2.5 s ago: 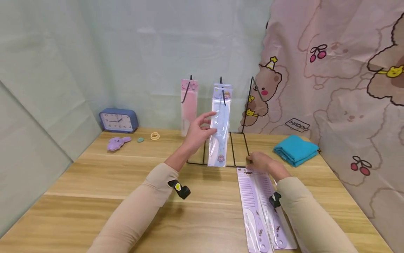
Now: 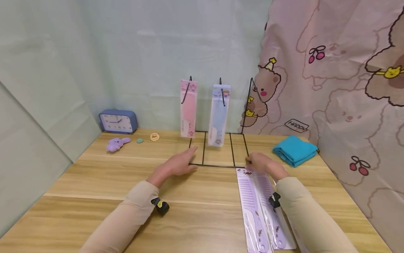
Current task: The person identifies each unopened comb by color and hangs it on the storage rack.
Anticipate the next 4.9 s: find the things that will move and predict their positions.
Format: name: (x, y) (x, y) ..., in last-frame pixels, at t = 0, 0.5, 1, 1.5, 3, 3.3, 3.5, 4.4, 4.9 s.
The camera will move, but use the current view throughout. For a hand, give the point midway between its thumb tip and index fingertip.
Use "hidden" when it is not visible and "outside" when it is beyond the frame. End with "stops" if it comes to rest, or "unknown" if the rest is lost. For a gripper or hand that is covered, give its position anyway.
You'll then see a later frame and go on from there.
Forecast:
purple comb in plastic package: hidden hidden hidden hidden (294, 207) (293, 206) (293, 205) (292, 168) (273, 142)
left hand: (189, 156) (190, 154) (194, 154) (197, 160) stops
right hand: (240, 162) (240, 162) (240, 162) (240, 162) (282, 189) (283, 190) (284, 191) (290, 151) (271, 139)

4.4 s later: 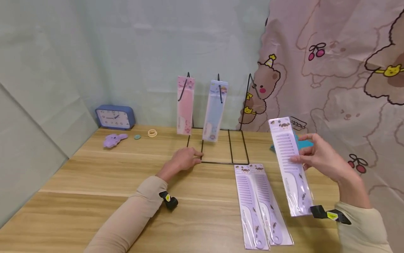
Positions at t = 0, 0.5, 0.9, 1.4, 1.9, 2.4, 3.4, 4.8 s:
purple comb in plastic package: (290, 166) (273, 139) (268, 143) (262, 134) (253, 120) (251, 115) (244, 113) (244, 113)
right hand: (289, 148) (270, 136) (261, 140) (254, 131) (245, 119) (243, 133) (258, 173) (264, 177)

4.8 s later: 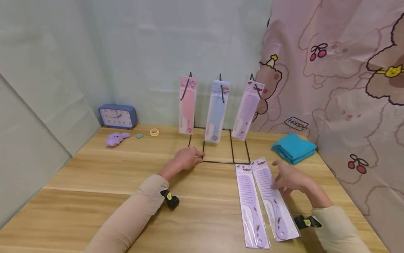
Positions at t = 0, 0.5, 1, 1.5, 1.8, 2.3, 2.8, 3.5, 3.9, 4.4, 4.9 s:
purple comb in plastic package: (273, 197) (276, 169) (272, 147) (259, 143) (256, 141) (251, 128) (248, 120) (246, 113) stops
right hand: (265, 176) (274, 161) (272, 142) (258, 142) (255, 139) (248, 128) (247, 123) (247, 130) (246, 146) (245, 168) (245, 191)

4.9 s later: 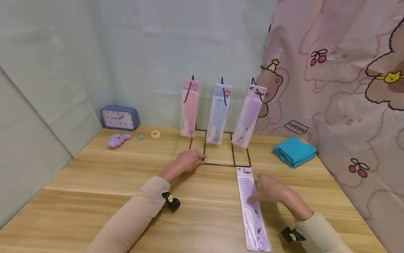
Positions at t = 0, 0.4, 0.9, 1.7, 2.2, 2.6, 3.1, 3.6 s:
purple comb in plastic package: (252, 207) (254, 206) (258, 205) (266, 170) (266, 149) (261, 145) (255, 137) (251, 125)
right hand: (246, 194) (245, 197) (251, 185) (265, 158) (267, 140) (262, 137) (255, 129) (250, 119)

